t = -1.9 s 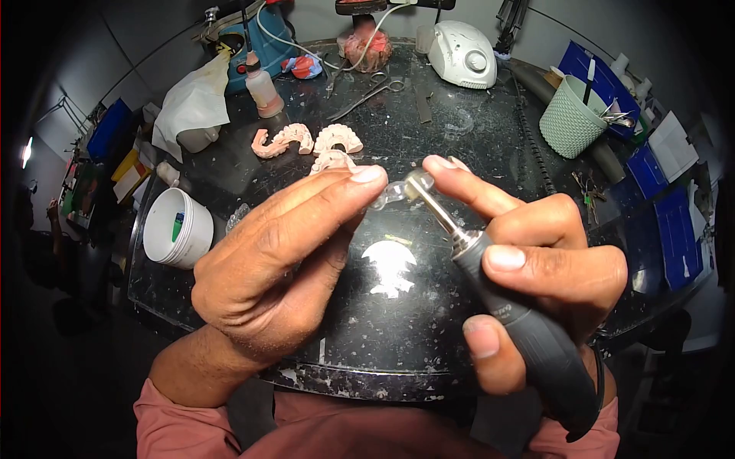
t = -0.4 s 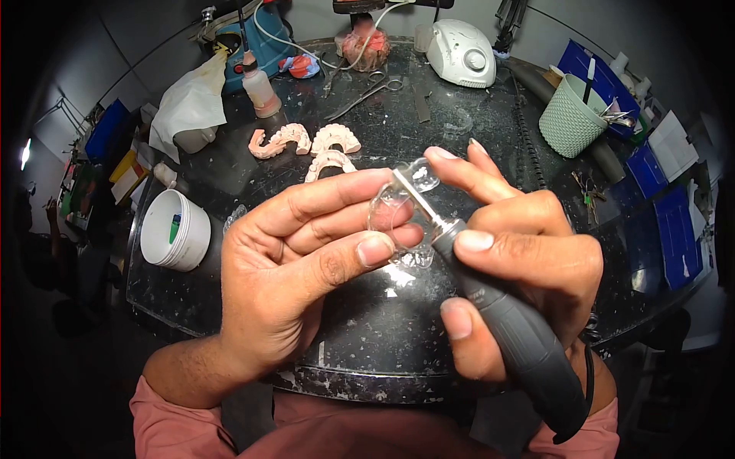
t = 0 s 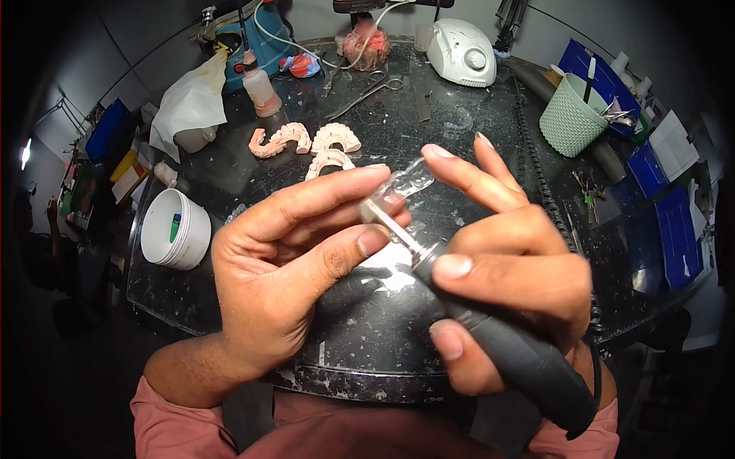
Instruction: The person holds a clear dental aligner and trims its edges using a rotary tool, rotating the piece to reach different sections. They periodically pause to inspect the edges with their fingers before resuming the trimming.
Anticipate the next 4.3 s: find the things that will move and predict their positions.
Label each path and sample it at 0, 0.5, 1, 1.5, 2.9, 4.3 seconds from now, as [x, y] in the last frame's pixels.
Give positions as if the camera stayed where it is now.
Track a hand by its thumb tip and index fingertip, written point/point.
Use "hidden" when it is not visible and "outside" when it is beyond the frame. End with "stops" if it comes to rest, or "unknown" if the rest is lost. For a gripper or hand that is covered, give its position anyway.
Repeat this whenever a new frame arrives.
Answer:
clear dental aligner: [400, 189] [388, 188] [393, 191] [414, 212] [401, 230] [396, 222]
gray rotary tool handpiece: [505, 339] [509, 334] [526, 328] [546, 252] [486, 321] [485, 346]
left hand: [372, 242]/[364, 163] [348, 237]/[342, 158] [341, 238]/[354, 174] [388, 249]/[380, 163] [373, 244]/[410, 200] [378, 254]/[383, 198]
right hand: [425, 343]/[454, 271] [434, 344]/[472, 261] [451, 359]/[485, 273] [464, 219]/[496, 152] [418, 332]/[468, 258] [416, 353]/[472, 282]

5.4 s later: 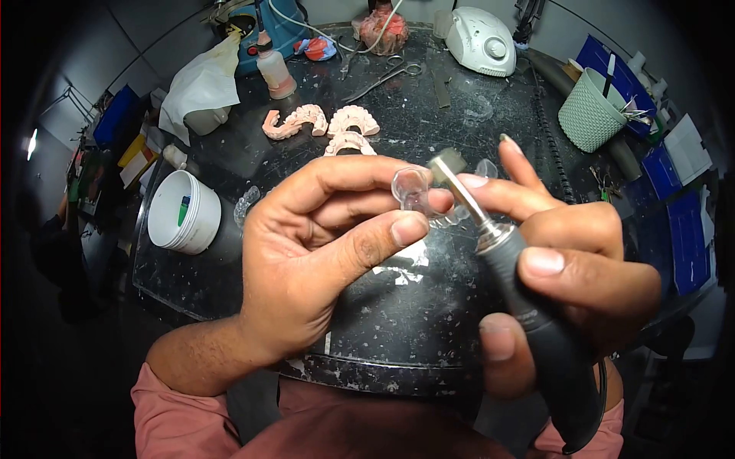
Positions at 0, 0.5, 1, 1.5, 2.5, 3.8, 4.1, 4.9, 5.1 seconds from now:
clear dental aligner: [427, 200] [429, 205] [417, 198] [419, 199] [436, 167] [412, 155] [411, 158] [419, 158] [419, 156]
gray rotary tool handpiece: [542, 324] [521, 321] [507, 332] [510, 336] [514, 343] [509, 326] [509, 322] [519, 322] [518, 322]
left hand: [408, 226]/[405, 165] [409, 257]/[419, 168] [406, 253]/[412, 172] [404, 254]/[412, 187] [386, 234]/[397, 191] [384, 230]/[361, 187] [388, 225]/[356, 188] [383, 232]/[353, 190] [383, 230]/[357, 191]
right hand: [460, 350]/[529, 258] [444, 337]/[511, 262] [435, 334]/[490, 270] [428, 338]/[480, 283] [437, 347]/[501, 286] [430, 331]/[490, 251] [434, 319]/[490, 242] [435, 334]/[492, 250] [428, 323]/[489, 251]

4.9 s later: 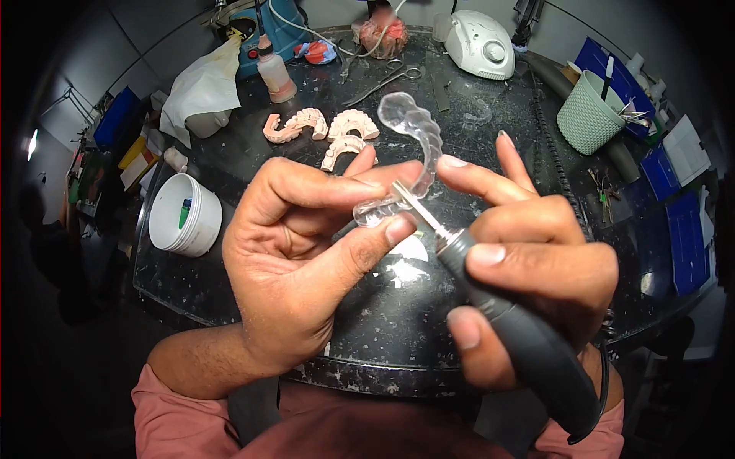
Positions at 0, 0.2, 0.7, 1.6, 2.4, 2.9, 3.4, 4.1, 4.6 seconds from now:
clear dental aligner: [418, 163] [419, 162] [412, 157] [407, 162] [402, 158] [405, 157] [408, 150] [477, 203] [456, 198]
gray rotary tool handpiece: [517, 324] [515, 323] [497, 334] [477, 336] [467, 340] [471, 343] [479, 333] [577, 247] [566, 247]
left hand: [383, 236]/[354, 195] [383, 233]/[357, 195] [389, 230]/[365, 192] [398, 224]/[364, 198] [399, 220]/[367, 195] [391, 220]/[366, 189] [403, 224]/[366, 191] [437, 270]/[404, 199] [417, 251]/[411, 191]
right hand: [435, 335]/[489, 253] [428, 325]/[487, 254] [419, 330]/[475, 257] [412, 320]/[461, 257] [399, 326]/[444, 268] [410, 318]/[461, 263] [405, 325]/[446, 275] [507, 209]/[543, 124] [484, 225]/[514, 144]

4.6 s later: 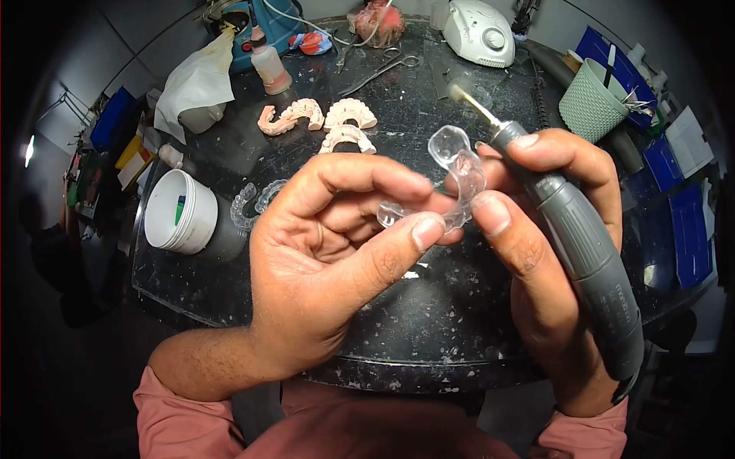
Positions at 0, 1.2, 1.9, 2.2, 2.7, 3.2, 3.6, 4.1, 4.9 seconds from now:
clear dental aligner: [457, 186] [435, 190] [424, 185] [421, 183] [419, 181] [412, 181] [410, 181] [411, 183] [408, 193]
gray rotary tool handpiece: [577, 239] [565, 293] [526, 330] [524, 329] [527, 329] [525, 330] [522, 330] [529, 332] [540, 340]
left hand: [416, 243]/[408, 179] [408, 248]/[422, 169] [391, 226]/[402, 175] [390, 222]/[402, 172] [391, 228]/[399, 176] [380, 214]/[396, 166] [378, 212]/[393, 163] [380, 221]/[393, 174] [378, 225]/[399, 173]
right hand: [488, 215]/[518, 128] [483, 341]/[534, 191] [454, 334]/[521, 247] [451, 332]/[509, 248] [445, 332]/[509, 246] [443, 340]/[505, 254] [435, 341]/[501, 253] [445, 342]/[509, 248] [446, 372]/[509, 283]

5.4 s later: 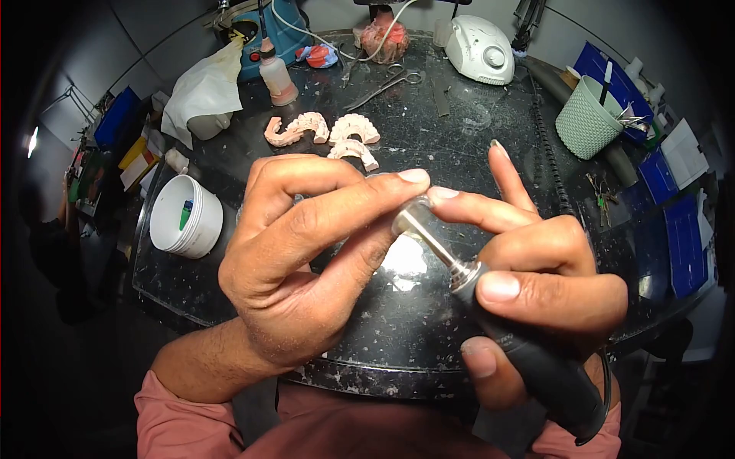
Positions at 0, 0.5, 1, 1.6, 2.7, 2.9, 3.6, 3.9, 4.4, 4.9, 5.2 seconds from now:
clear dental aligner: [410, 211] [418, 206] [428, 202] [433, 199] [408, 206] [409, 206] [419, 202] [417, 200] [429, 202] [414, 199] [409, 201]
gray rotary tool handpiece: [526, 342] [548, 319] [543, 316] [501, 324] [511, 323] [508, 333] [499, 335] [496, 343] [502, 334] [502, 333] [512, 323]
left hand: [378, 231]/[398, 187] [411, 242]/[410, 186] [388, 222]/[380, 188] [385, 218]/[376, 183] [371, 217]/[366, 173] [371, 218]/[364, 177] [387, 225]/[368, 192] [389, 223]/[373, 192] [388, 222]/[374, 199] [385, 218]/[369, 187] [380, 215]/[363, 181]
right hand: [454, 369]/[512, 285] [491, 346]/[546, 241] [480, 353]/[538, 225] [424, 313]/[458, 247] [428, 324]/[473, 244] [422, 335]/[459, 259] [420, 329]/[453, 268] [423, 331]/[450, 270] [430, 320]/[448, 265] [429, 324]/[453, 260] [429, 312]/[459, 244]

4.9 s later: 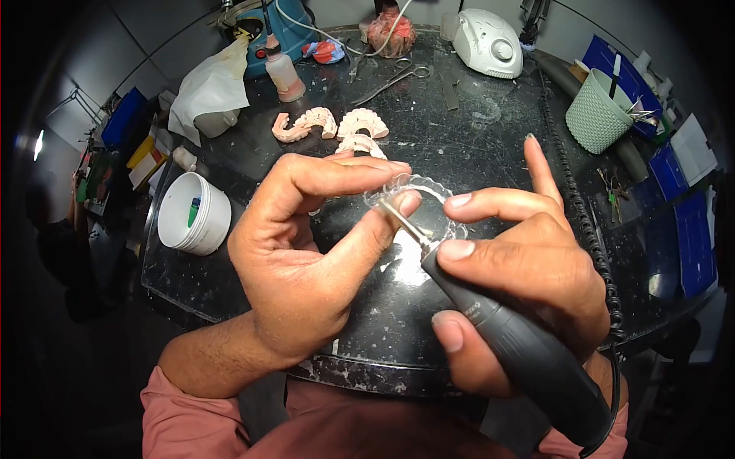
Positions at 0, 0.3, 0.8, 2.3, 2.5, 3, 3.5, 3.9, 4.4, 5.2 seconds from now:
clear dental aligner: [423, 193] [417, 195] [415, 197] [417, 201] [423, 205] [442, 190] [451, 203] [472, 195] [438, 163] [440, 163]
gray rotary tool handpiece: [512, 333] [523, 322] [511, 333] [589, 266] [553, 228] [571, 223] [576, 230] [589, 237] [538, 269] [534, 269]
left hand: [393, 213]/[377, 181] [388, 210]/[370, 175] [381, 216]/[371, 183] [388, 217]/[365, 179] [400, 219]/[374, 169] [406, 206]/[392, 162] [416, 217]/[417, 175] [416, 216]/[444, 178] [380, 184]/[415, 157] [386, 189]/[419, 160]
right hand: [437, 322]/[462, 256] [437, 310]/[469, 239] [436, 312]/[454, 256] [528, 230]/[548, 147] [467, 236]/[475, 172] [492, 205]/[502, 150] [497, 204]/[509, 147] [536, 194]/[535, 114] [473, 250]/[511, 189] [461, 265]/[499, 196]

